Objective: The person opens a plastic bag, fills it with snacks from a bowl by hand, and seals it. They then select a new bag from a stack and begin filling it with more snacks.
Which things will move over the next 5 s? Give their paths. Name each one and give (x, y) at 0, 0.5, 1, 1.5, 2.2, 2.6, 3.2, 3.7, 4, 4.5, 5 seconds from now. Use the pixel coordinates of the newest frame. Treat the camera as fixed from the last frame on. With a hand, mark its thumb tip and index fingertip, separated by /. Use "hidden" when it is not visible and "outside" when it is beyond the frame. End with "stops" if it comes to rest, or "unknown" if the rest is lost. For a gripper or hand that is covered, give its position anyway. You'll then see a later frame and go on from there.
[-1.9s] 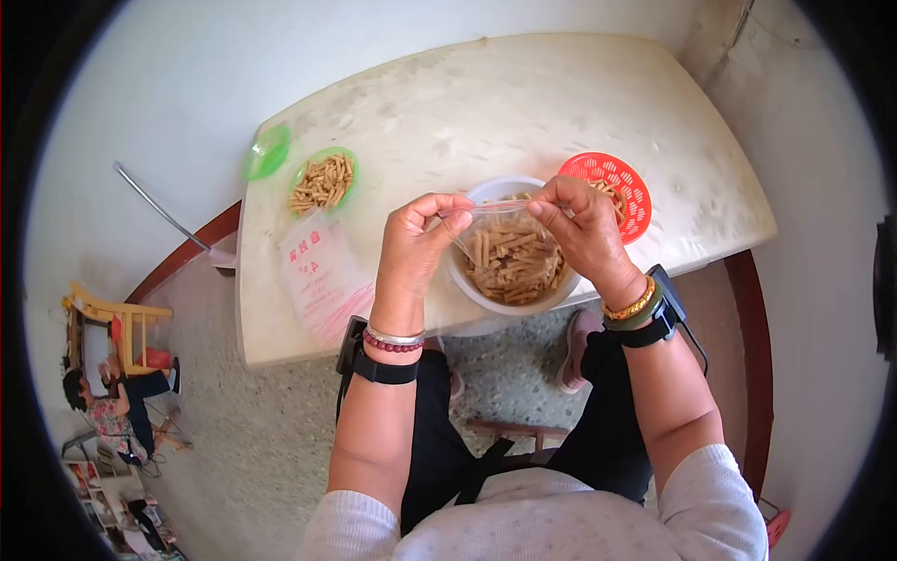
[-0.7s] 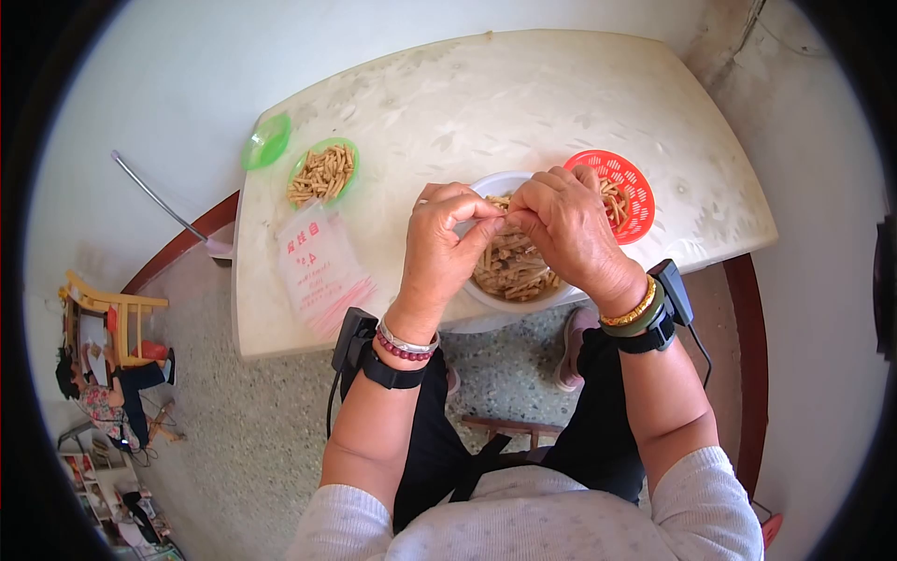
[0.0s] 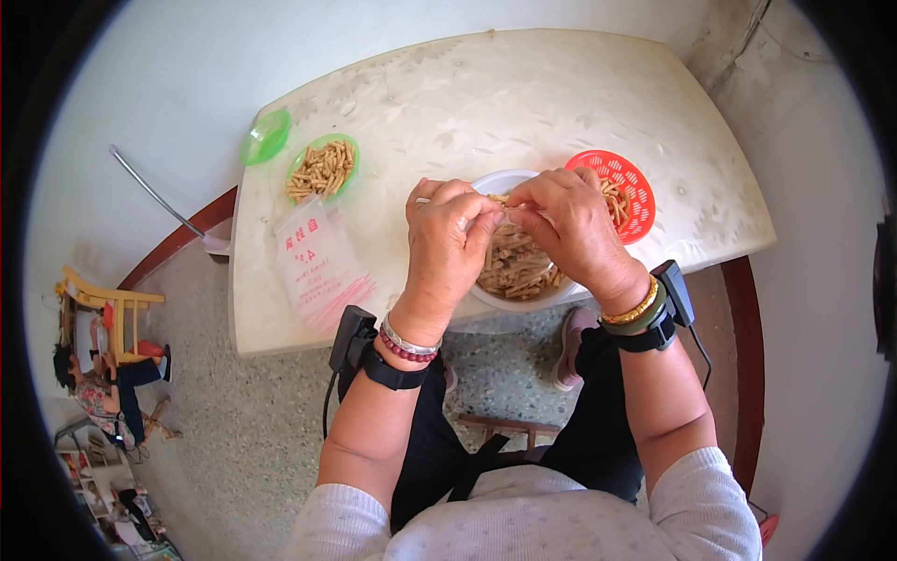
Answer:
left hand: (497, 211)/(492, 213) (487, 211)/(486, 202) (485, 206)/(482, 211) (484, 207)/(481, 209) (470, 205)/(471, 211) (460, 207)/(461, 213) (459, 206)/(460, 209) (452, 205)/(455, 202) (449, 205)/(453, 204) (445, 208)/(443, 208) (512, 209)/(515, 200)
right hand: (521, 212)/(525, 209) (540, 203)/(544, 203) (528, 203)/(533, 203) (506, 210)/(511, 209) (523, 201)/(528, 199) (549, 189)/(553, 191) (559, 184)/(557, 190) (561, 181)/(559, 187) (559, 180)/(557, 187) (556, 181)/(552, 188) (529, 198)/(531, 199)

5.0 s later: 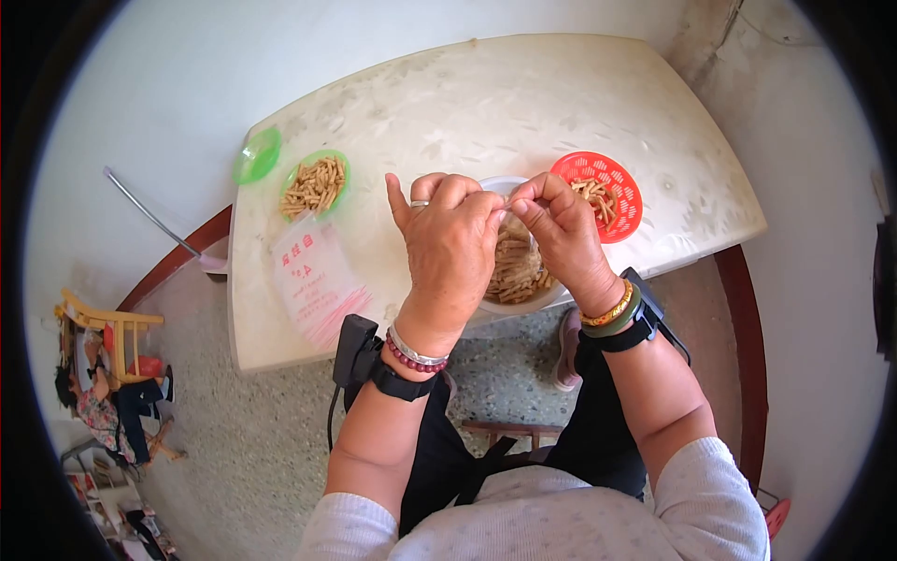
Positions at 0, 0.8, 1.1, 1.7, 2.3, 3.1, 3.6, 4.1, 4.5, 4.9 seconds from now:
clear zip bag of snack sticks: (513, 250) (505, 252) (501, 253) (494, 260) (492, 254) stops
left hand: (497, 214)/(499, 205) (480, 210)/(482, 210) (482, 210)/(481, 209) (474, 217)/(472, 218) (457, 223)/(453, 226) (446, 227)/(439, 228) (439, 226)/(430, 224) (439, 227)/(432, 225) (438, 227)/(433, 227) (432, 221)/(423, 208)
right hand: (513, 202)/(515, 203) (504, 202)/(505, 203) (500, 208)/(503, 207) (491, 214)/(493, 213) (505, 211)/(511, 212) (524, 204)/(529, 204) (529, 200)/(534, 201) (536, 195)/(541, 198) (536, 195)/(540, 196) (522, 208)/(528, 207)

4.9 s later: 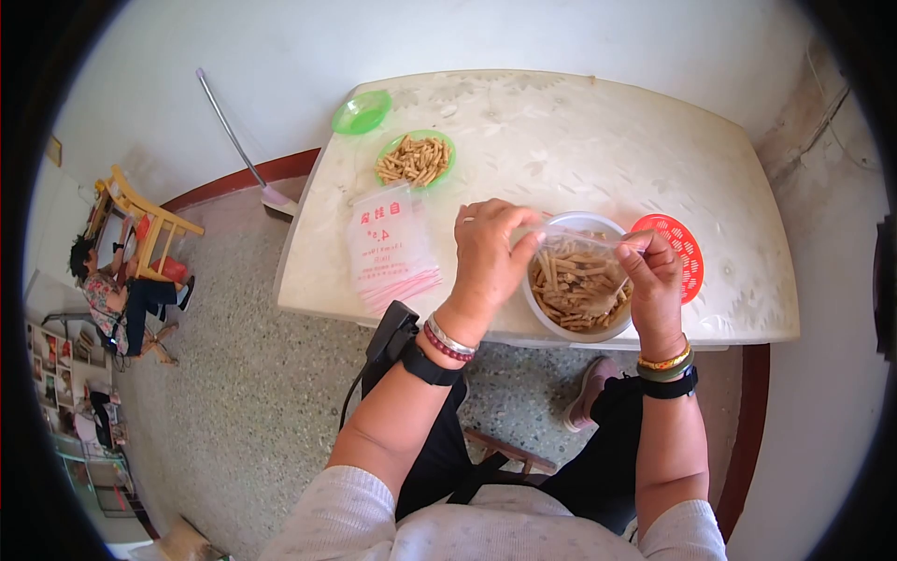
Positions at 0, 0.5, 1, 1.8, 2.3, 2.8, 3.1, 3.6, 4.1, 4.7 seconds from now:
clear zip bag of snack sticks: (577, 275) (586, 293) (599, 295) (584, 294) (574, 293) (573, 292) (569, 292) (576, 288) (584, 285) (578, 274)
left hand: (541, 232)/(537, 218) (580, 262)/(575, 263) (580, 265)/(572, 266) (571, 256)/(560, 257) (558, 247)/(551, 249) (559, 241)/(552, 246) (549, 242)/(543, 244) (553, 245)/(549, 248) (567, 252)/(559, 253) (538, 240)/(535, 237)
right hand: (619, 248)/(624, 249) (597, 261)/(603, 264) (592, 266)/(596, 262) (594, 263)/(599, 261) (592, 261)/(593, 259) (589, 262)/(592, 260) (589, 262)/(592, 258) (603, 253)/(604, 254) (593, 254)/(594, 255) (621, 241)/(620, 244)

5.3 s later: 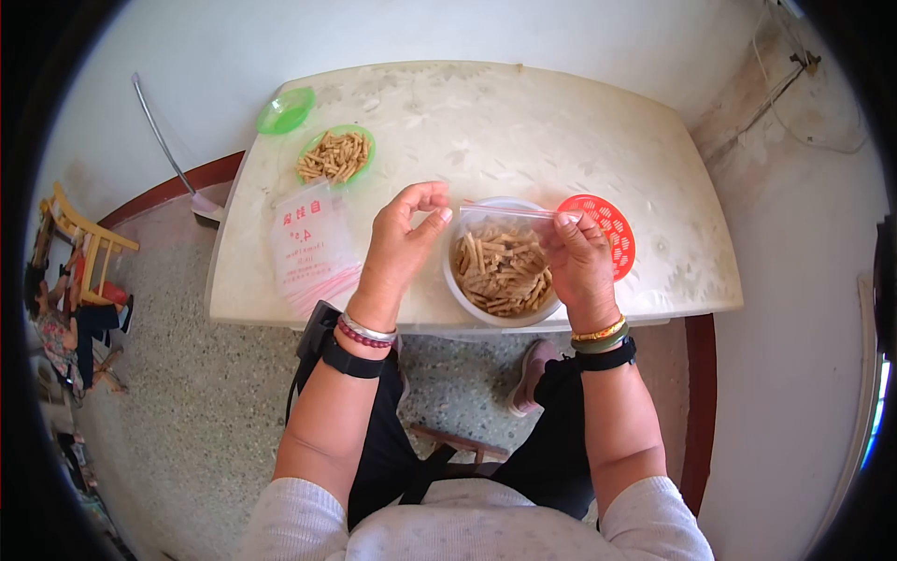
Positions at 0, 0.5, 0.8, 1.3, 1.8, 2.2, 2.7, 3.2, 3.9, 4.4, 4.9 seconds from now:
clear zip bag of snack sticks: (505, 254) (502, 254) (505, 256) (509, 260) (511, 262) (512, 260) (510, 274) (506, 280) (509, 282) (519, 274) (518, 264)
left hand: (452, 215)/(451, 196) (479, 218)/(482, 211) (477, 215)/(479, 217) (495, 226)/(494, 213) (502, 229)/(498, 229) (499, 227)/(498, 229) (486, 233)/(481, 234) (482, 235)/(477, 240) (486, 232)/(475, 241) (471, 222)/(452, 236) (459, 216)/(452, 229)
right hand: (559, 216)/(557, 220) (563, 215)/(560, 219) (559, 215)/(556, 218) (536, 226)/(536, 229) (533, 227)/(535, 231) (537, 224)/(537, 228) (524, 247)/(534, 232) (525, 249)/(537, 255) (519, 251)/(532, 250) (542, 245)/(547, 245) (548, 233)/(553, 231)

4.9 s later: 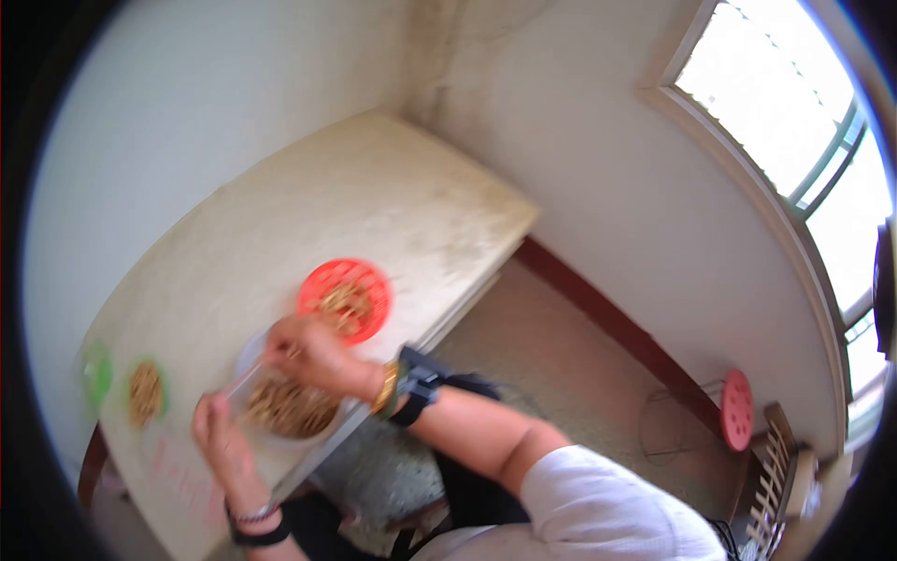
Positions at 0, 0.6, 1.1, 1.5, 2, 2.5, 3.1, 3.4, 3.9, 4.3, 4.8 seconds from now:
clear zip bag of snack sticks: (278, 398) (263, 392) (271, 384) (278, 381) (225, 378) (243, 376) (248, 372) (235, 380) (230, 401) (225, 392) (195, 400)
left hand: (216, 399)/(223, 410) (205, 395)/(210, 392) (209, 391)/(228, 376) (239, 381)/(256, 370) (186, 390)/(208, 367) (177, 400)/(205, 362) (199, 399)/(219, 360) (173, 399)/(195, 362) (171, 397)/(196, 373) (190, 409)/(201, 369) (167, 401)/(173, 385)
right hand: (271, 361)/(274, 355) (261, 348)/(265, 354) (273, 323)/(262, 332) (267, 341)/(259, 347) (245, 399)/(233, 363) (244, 360)/(245, 349) (249, 375)/(248, 353) (256, 394)/(243, 368) (248, 426)/(234, 398) (244, 416)/(229, 383) (257, 428)/(238, 403)

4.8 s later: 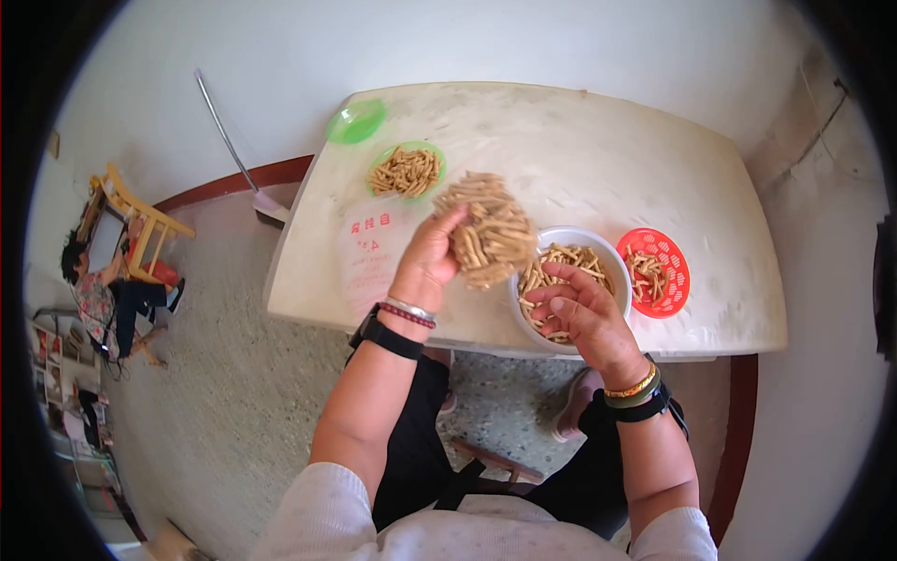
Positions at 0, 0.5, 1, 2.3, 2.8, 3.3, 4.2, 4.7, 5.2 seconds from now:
clear zip bag of snack sticks: (485, 224) (479, 194) stops
clear plastic bag with red print: (374, 250) (374, 250) (374, 250) (374, 250) (374, 250) (381, 249) (331, 224) (335, 203) (411, 268)
left hand: (465, 202)/(476, 196) (480, 175)/(482, 173) (468, 198)/(448, 184) (479, 256)/(482, 242) (414, 262)/(407, 253) (383, 290)/(385, 271) (304, 227)/(312, 223) (294, 228)/(302, 215) (376, 281)/(394, 258)
right hand: (554, 302)/(546, 267) (583, 302)/(570, 284) (603, 285)/(593, 272) (630, 304)/(633, 300) (628, 307)/(631, 301) (625, 306)/(628, 303) (626, 307)/(629, 302) (623, 303)/(625, 296) (496, 321)/(475, 314)

